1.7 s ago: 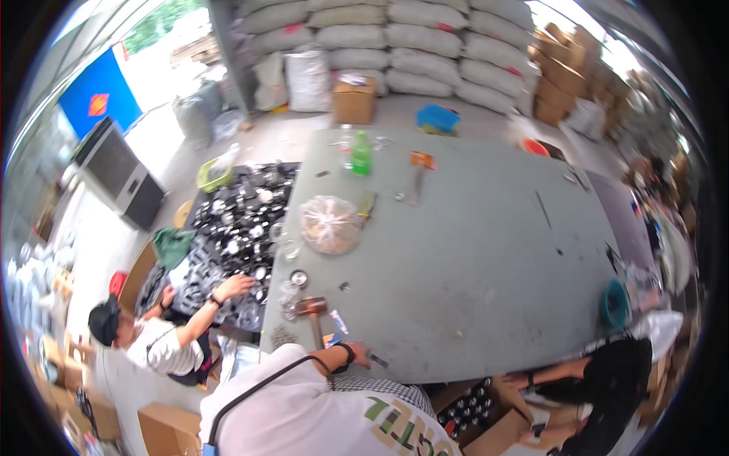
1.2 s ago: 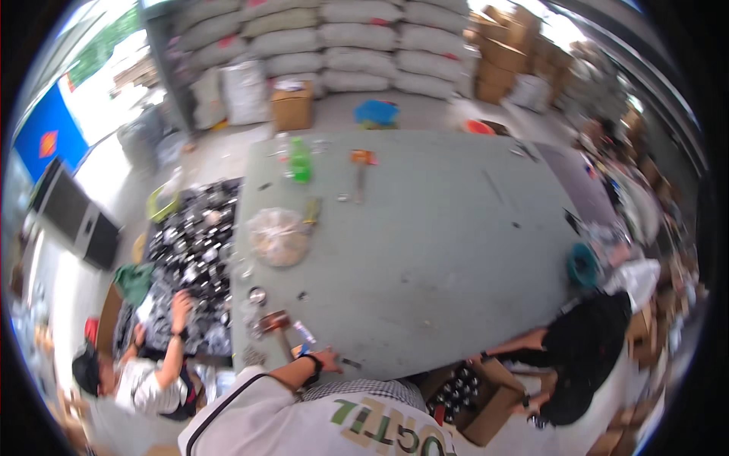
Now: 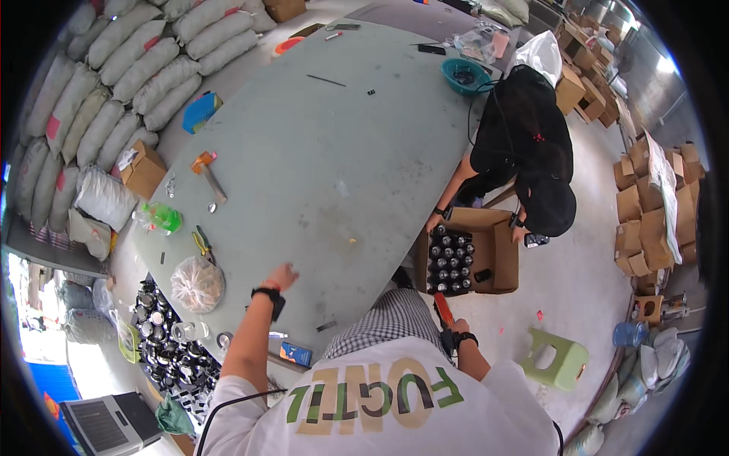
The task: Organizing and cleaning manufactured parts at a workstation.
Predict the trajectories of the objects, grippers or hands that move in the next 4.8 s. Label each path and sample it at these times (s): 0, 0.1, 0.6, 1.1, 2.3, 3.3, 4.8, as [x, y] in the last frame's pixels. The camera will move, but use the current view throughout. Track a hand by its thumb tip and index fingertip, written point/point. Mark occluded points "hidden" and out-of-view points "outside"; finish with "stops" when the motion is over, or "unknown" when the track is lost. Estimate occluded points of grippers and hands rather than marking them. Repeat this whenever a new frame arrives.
orange hand brush with black bristles: [442, 308] [443, 309] [453, 330] [463, 328] [460, 315] [404, 286] [388, 87]
left hand: [298, 275]/[291, 266] [295, 239]/[288, 228] [292, 116]/[285, 93] [291, 98]/[283, 72] [286, 85]/[282, 67] [260, 227]/[257, 210] [345, 220]/[337, 222]
right hand: [448, 328]/[453, 327] [449, 328]/[455, 328] [454, 348]/[458, 348] [463, 341]/[471, 348] [460, 335]/[468, 340] [441, 324]/[440, 315] [404, 101]/[404, 108]

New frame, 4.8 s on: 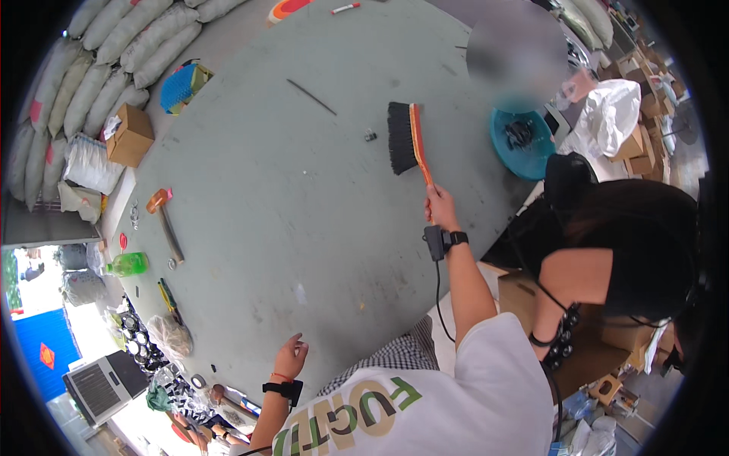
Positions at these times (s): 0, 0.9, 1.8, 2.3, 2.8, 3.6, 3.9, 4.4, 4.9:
orange hand brush with black bristles: [413, 148] [410, 116] [410, 116] [410, 116] [410, 116] [414, 123] [427, 111] [242, 239] [236, 173]
thin dark metal file: [311, 96] [311, 96] [212, 178] [164, 267] hidden hidden hidden hidden hidden
orange-headed mallet: [164, 220] [164, 220] [164, 220] [162, 220] [154, 277] stops
small round metal lid: [172, 263] [172, 263] [172, 263] [172, 263] [175, 306] hidden hidden hidden hidden
left hand: [306, 346]/[300, 337] [287, 276]/[246, 271] [282, 271]/[248, 270] [286, 266]/[261, 267] [284, 269]/[267, 271] [288, 276]/[244, 268] [285, 275]/[241, 271] [286, 274]/[241, 269] [285, 280]/[242, 273]
right hand: [430, 185]/[426, 196] [366, 129]/[371, 115] [230, 188]/[236, 185] [172, 252]/[170, 226] [174, 300]/[166, 280] [412, 183]/[424, 180] [414, 162]/[425, 160] [299, 229]/[291, 219] [281, 202]/[285, 193]

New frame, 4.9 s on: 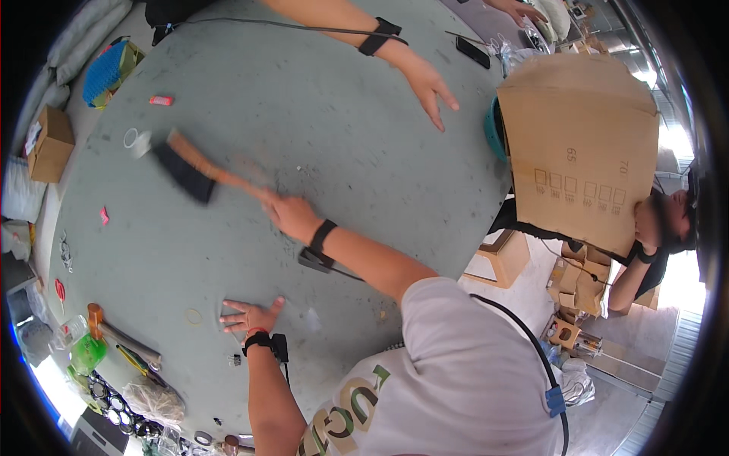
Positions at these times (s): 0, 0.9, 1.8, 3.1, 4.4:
orange hand brush with black bristles: [199, 170] [194, 87] [150, 177] [230, 225] [229, 222]
white round plastic cap: [141, 144] [65, 254] stops
pink lighter: [161, 100] [161, 100] [178, 277] [214, 399] [254, 440]
blue cigarette pack: [272, 447] [272, 447] [272, 447] [272, 447] [252, 437]
left hand: [281, 302]/[223, 304] [292, 297]/[233, 303] [290, 301]/[236, 300] [217, 405]/[218, 404] [253, 434]/[253, 440]
right hand: [272, 207]/[273, 194] [247, 131]/[252, 128] [230, 134]/[241, 131] [287, 265]/[285, 239] [288, 260]/[287, 237]

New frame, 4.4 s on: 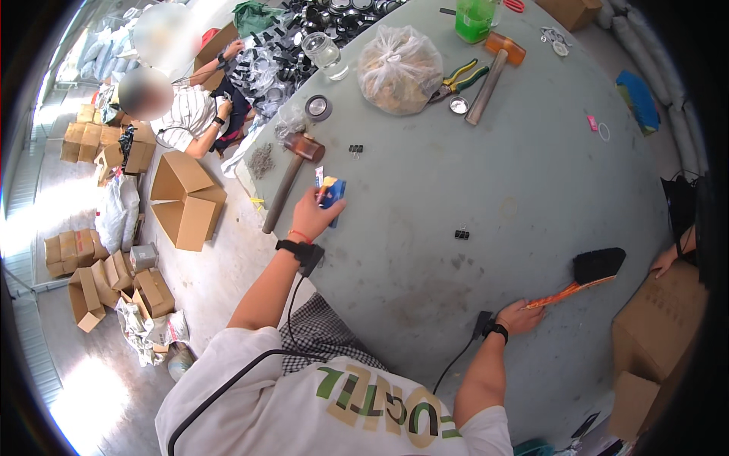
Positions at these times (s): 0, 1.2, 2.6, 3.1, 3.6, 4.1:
pink lighter: [321, 195] [352, 336] [388, 360] [384, 346] hidden hidden
blue cigarette pack: [333, 197] [340, 361] [321, 380] [336, 370] [345, 327] [364, 155]
left hand: [343, 204]/[320, 193] [351, 358]/[361, 327] [337, 381]/[353, 339] [349, 376]/[367, 331] [363, 316]/[378, 295] [359, 151]/[357, 142]
right hand: [528, 302]/[545, 305] [385, 358]/[396, 345] [401, 384]/[419, 376] [388, 359]/[403, 354] [382, 332]/[396, 314] [424, 331]/[431, 322]

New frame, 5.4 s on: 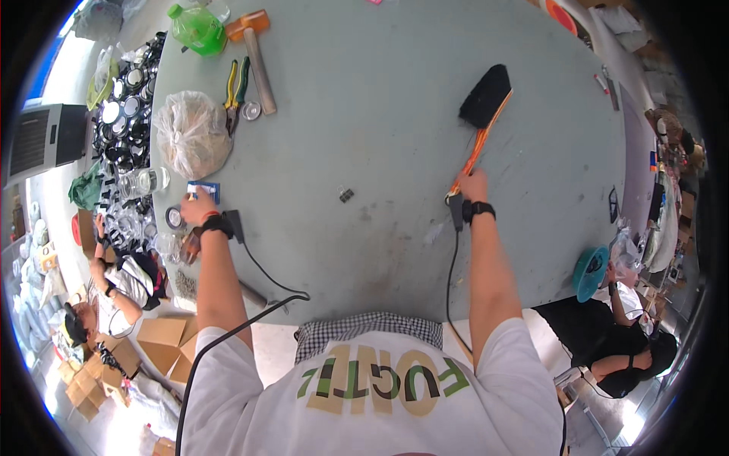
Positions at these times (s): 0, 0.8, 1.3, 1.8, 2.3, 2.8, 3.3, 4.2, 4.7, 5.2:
orange hand brush with black bristles: [482, 120] [360, 314] [500, 149] [381, 208] [541, 292] [519, 203] [530, 319] [525, 272] [562, 204] [593, 251]
teal plastic basket: [591, 274] [591, 274] [591, 274] [591, 274] [591, 274] [591, 274] [591, 274] [489, 109] [566, 17] [566, 17]
dark brown-headed mallet: [237, 285] [205, 265] [215, 275] stops
left hand: [199, 193]/[194, 196] [236, 277]/[234, 283] [187, 195]/[186, 195] [258, 254]/[246, 244] [306, 299]/[302, 290] [388, 310]/[383, 302] [572, 259]/[562, 253] [418, 115]/[412, 109] [456, 286]/[451, 275] [526, 287]/[521, 278]
right hand: [458, 168]/[467, 169] [421, 291]/[420, 281] [498, 215]/[499, 216] [408, 277]/[411, 270] [489, 312]/[489, 309] [487, 257]/[488, 251] [496, 351]/[495, 351] [507, 326]/[506, 322] [545, 249]/[550, 239] [573, 286]/[573, 283]

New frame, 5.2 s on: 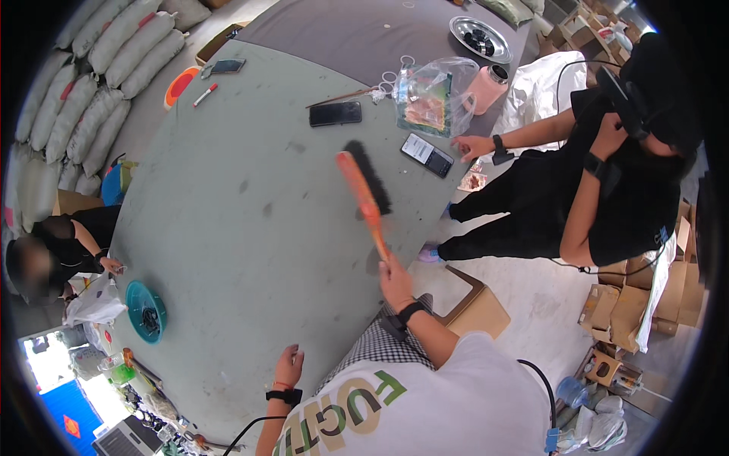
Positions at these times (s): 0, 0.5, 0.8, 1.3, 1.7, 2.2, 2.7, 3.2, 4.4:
orange hand brush with black bristles: [367, 196] [329, 128] [349, 129] [310, 223] stops
bunch of white plastic rings: [391, 80] [391, 80] [391, 80] [391, 80] [395, 75] [402, 68] [407, 63] [359, 97] [276, 249]
left hand: [300, 354]/[296, 348] [294, 340]/[288, 333] [298, 347]/[292, 342] [303, 214]/[280, 202] [321, 190]/[276, 180] unknown
right hand: [384, 265]/[391, 254] [345, 177]/[346, 176] [355, 164]/[350, 176] [358, 166]/[364, 175] [386, 91]/[389, 90] [395, 79]/[402, 79] [406, 67]/[412, 66] [353, 98]/[360, 98] [330, 102]/[328, 96]

